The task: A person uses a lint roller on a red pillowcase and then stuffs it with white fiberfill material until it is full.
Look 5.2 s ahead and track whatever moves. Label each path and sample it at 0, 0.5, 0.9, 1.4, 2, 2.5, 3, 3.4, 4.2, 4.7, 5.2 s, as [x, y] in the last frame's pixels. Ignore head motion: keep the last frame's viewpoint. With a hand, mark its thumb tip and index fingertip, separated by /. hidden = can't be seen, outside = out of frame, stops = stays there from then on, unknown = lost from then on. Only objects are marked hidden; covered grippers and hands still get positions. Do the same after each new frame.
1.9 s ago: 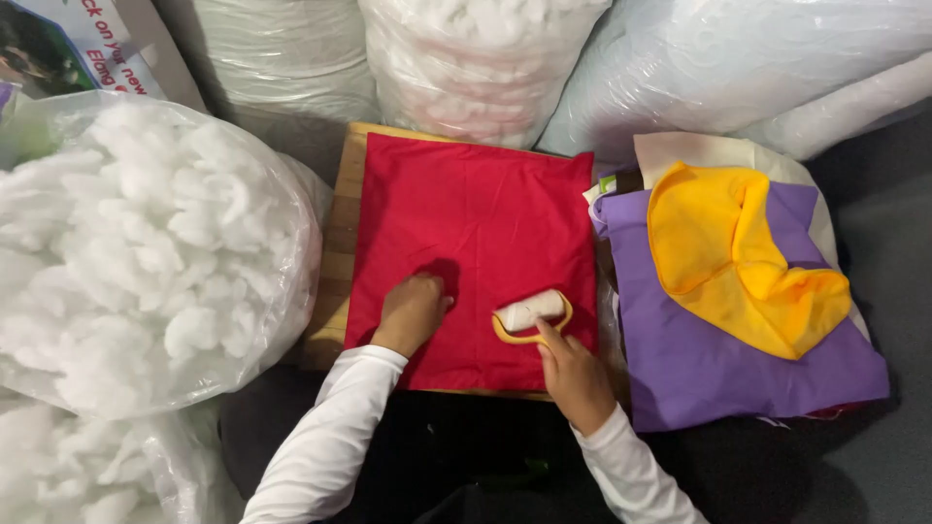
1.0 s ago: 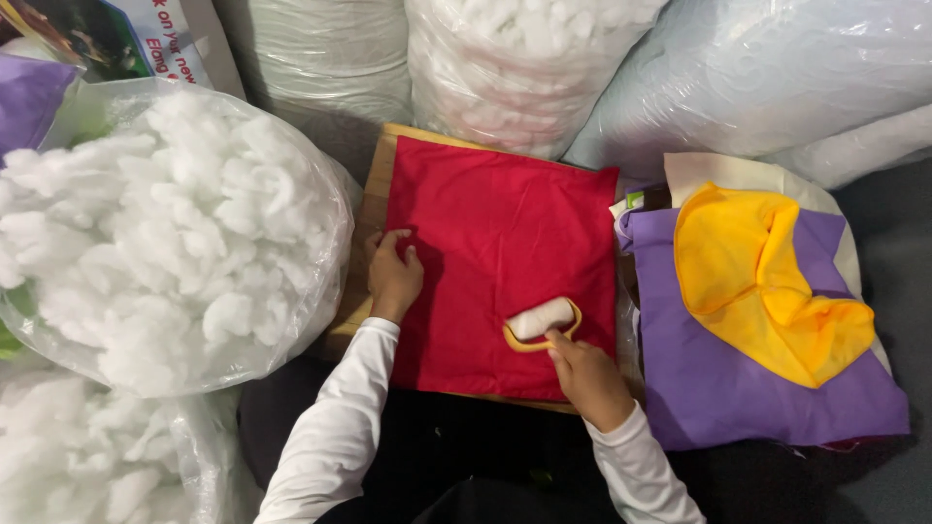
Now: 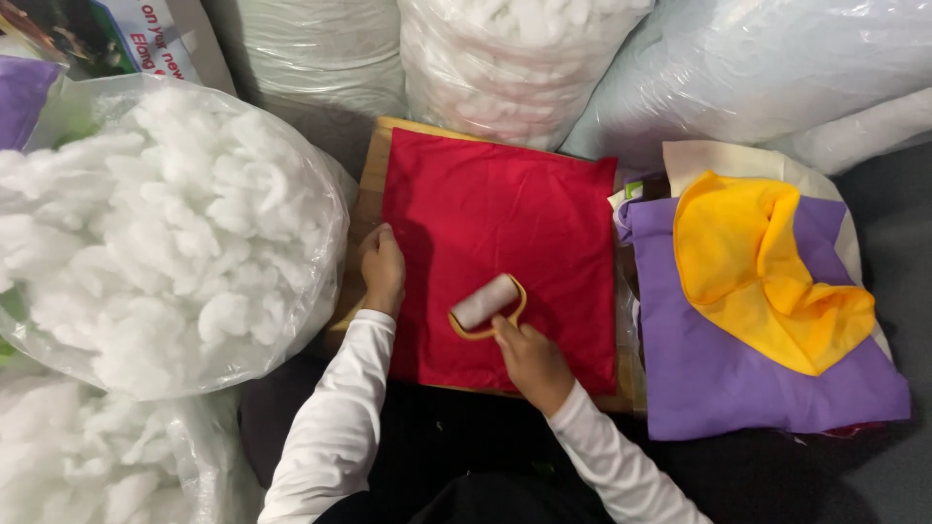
red pillowcase: [498, 262] [498, 262] [502, 258] [503, 240] [527, 240] [501, 251] [519, 257] [517, 264] [534, 260] [529, 274] [542, 268]
lint roller with tan handle: [486, 306] [746, 227] stops
left hand: [386, 225]/[387, 226] [511, 410]/[525, 370] [517, 339]/[523, 340] [455, 269]/[465, 249] [429, 238]/[437, 235] [388, 211]/[427, 200] [385, 209]/[411, 196] [475, 278]/[448, 229] [444, 234]/[451, 221] [405, 220]/[424, 222] [436, 251]/[404, 214]
right hand: [498, 338]/[494, 320] [736, 265]/[746, 244] [647, 288]/[664, 268] [620, 301]/[607, 276] [661, 267]/[641, 264] [563, 309]/[570, 274] [682, 252]/[629, 228] [641, 247]/[631, 255] [626, 263]/[620, 255] [672, 233]/[640, 218] [642, 279]/[657, 247]

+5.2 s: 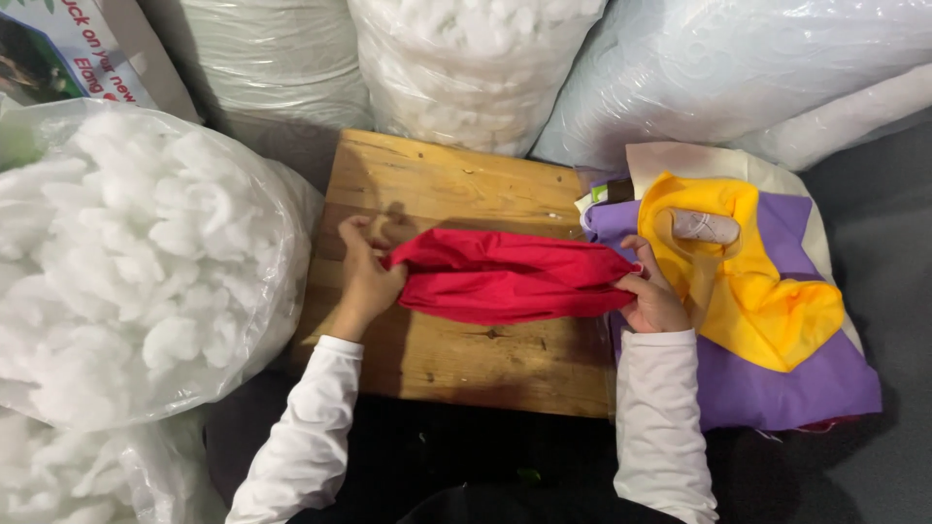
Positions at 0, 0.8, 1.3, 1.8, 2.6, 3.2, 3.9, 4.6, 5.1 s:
red pillowcase: [510, 274] [485, 271] [487, 269] [495, 247] [495, 247] [495, 247] [484, 273] stops
handful of white fiberfill: hidden hidden hidden hidden outside outside [498, 254] [515, 282] [504, 271]
left hand: [403, 259]/[369, 224] [407, 276]/[414, 243] [448, 277]/[439, 221] [491, 49]/outside outside [500, 31]/outside [462, 248]/[465, 248] [494, 277]/[500, 252] [475, 271]/[479, 259]
right hand: [613, 281]/[627, 247] [533, 312]/[563, 239] [534, 231]/[541, 201] [499, 48]/outside outside outside [519, 257]/[510, 246] [534, 280]/[530, 271] [526, 267]/[523, 256]

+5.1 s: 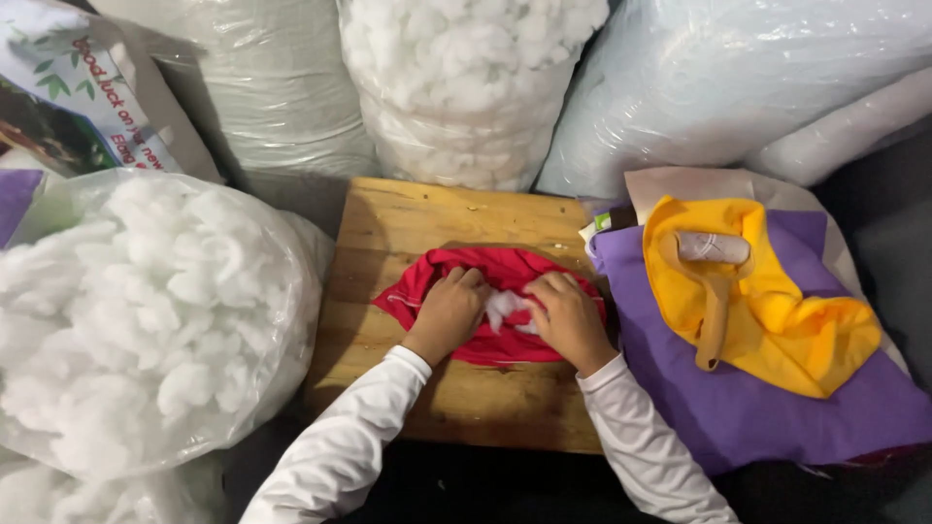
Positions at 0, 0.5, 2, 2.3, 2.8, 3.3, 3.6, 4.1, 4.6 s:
red pillowcase: [492, 306] [483, 313] [477, 324] [477, 324] [477, 324] [477, 324] [487, 320] [488, 320] [471, 323]
handful of white fiberfill: [505, 309] [474, 321] [335, 363] hidden hidden hidden hidden hidden hidden
handful of white fiberfill: hidden hidden [256, 277] [467, 304] [496, 309] [508, 325] [496, 316] [505, 324] [506, 326]
left hand: [479, 309]/[483, 298] [464, 319]/[464, 307] [39, 379]/[54, 355] [352, 304]/[365, 289] [480, 327]/[477, 315] [470, 351]/[472, 312] [458, 324]/[469, 305] [475, 323]/[485, 308] [478, 330]/[477, 318]
right hand: [528, 303]/[525, 292] [479, 298]/[470, 288] [276, 316]/[290, 291] [475, 335]/[481, 314] [516, 321]/[502, 307] [520, 347]/[523, 306] [513, 327]/[503, 302] [519, 341]/[509, 330] [502, 276]/[502, 268]

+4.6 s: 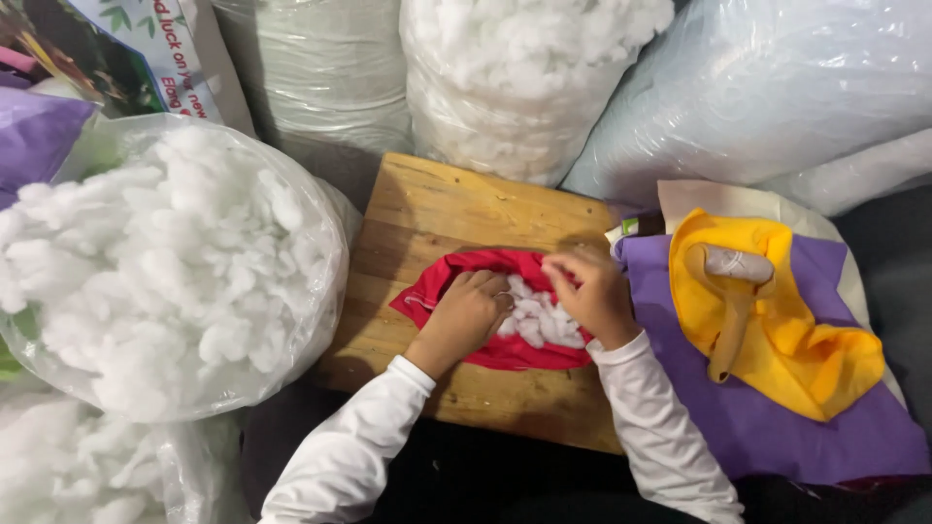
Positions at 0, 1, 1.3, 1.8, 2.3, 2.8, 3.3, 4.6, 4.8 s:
red pillowcase: [502, 309] [528, 304] [528, 304] [528, 304] [518, 313] [512, 312] [527, 313] [521, 290] [515, 287]
handful of white fiberfill: hidden outside [581, 149] [532, 305] [522, 310] [523, 319] hidden hidden hidden
left hand: [507, 316]/[507, 305] [523, 73]/[538, 19] [583, 254]/[553, 106] [507, 305]/[529, 285] [477, 305]/[482, 298] [494, 332]/[486, 294] [469, 282]/[450, 242] [450, 318]/[457, 255] [461, 311]/[456, 243]
right hand: [541, 266]/[542, 258] outside [575, 183]/[580, 133] [558, 309]/[542, 294] [569, 321]/[559, 304] [559, 327]/[558, 313] [614, 325]/[609, 323] [575, 331]/[603, 289] [578, 323]/[580, 271]

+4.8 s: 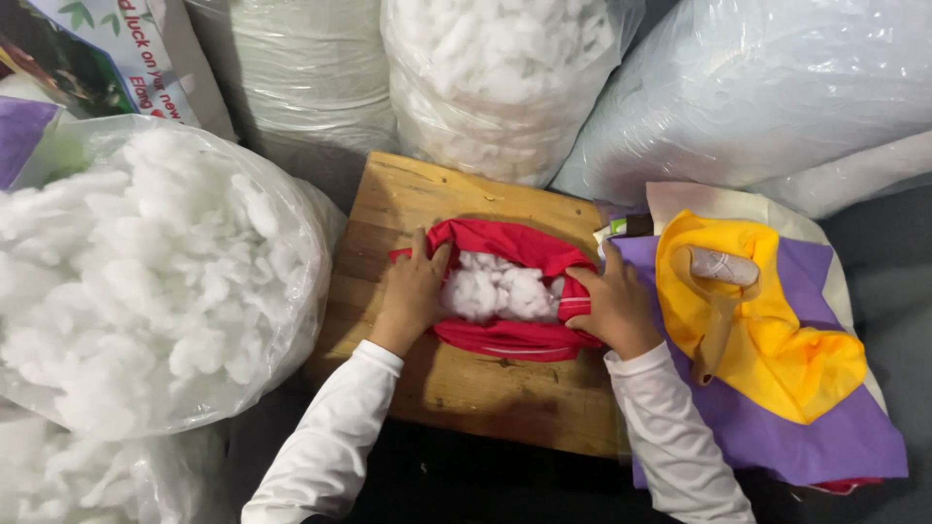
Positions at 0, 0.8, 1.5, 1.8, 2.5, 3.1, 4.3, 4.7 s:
handful of white fiberfill: hidden hidden [520, 93] [542, 51] [660, 8] [547, 287] [511, 302] [508, 303]
left hand: [450, 316]/[445, 246] [450, 136]/[451, 79] [499, 129]/[500, 71] [523, 122]/[510, 56] [533, 134]/[497, 19] [579, 335]/[545, 240] [504, 309]/[503, 264] [483, 290]/[495, 271]
right hand: [568, 327]/[571, 274] [534, 80]/[544, 46] [531, 98]/[518, 70] [553, 52]/[546, 42] outside [568, 267]/[559, 246] [516, 343]/[511, 288] [553, 299]/[528, 291]

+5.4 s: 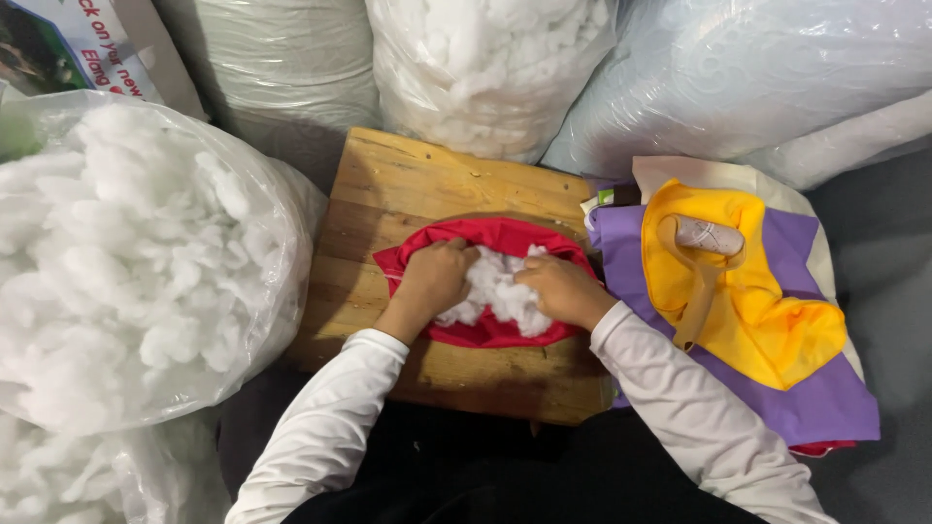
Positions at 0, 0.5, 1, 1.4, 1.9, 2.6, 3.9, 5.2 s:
red pillowcase: [492, 281] [492, 281] [498, 299] [496, 290] [497, 290] [479, 289] [496, 290] [493, 287]
handful of white fiberfill: [497, 287] [489, 292] [507, 304] [513, 296] [504, 294] hidden hidden hidden
handful of white fiberfill: hidden hidden hidden hidden hidden [484, 26] [504, 293] [504, 288]
left hand: [464, 285]/[476, 257] [477, 294]/[480, 280] [459, 298]/[454, 299] [472, 285]/[485, 269] [476, 291]/[481, 281] [465, 233]/[465, 218] [466, 290]/[495, 264] [468, 292]/[491, 268]
right hand: [536, 296]/[518, 289] [507, 298]/[501, 290] [540, 302]/[547, 303] [544, 305]/[542, 301] [524, 310]/[519, 300] [489, 45]/[471, 23] [557, 299]/[537, 296] [521, 303]/[511, 275]

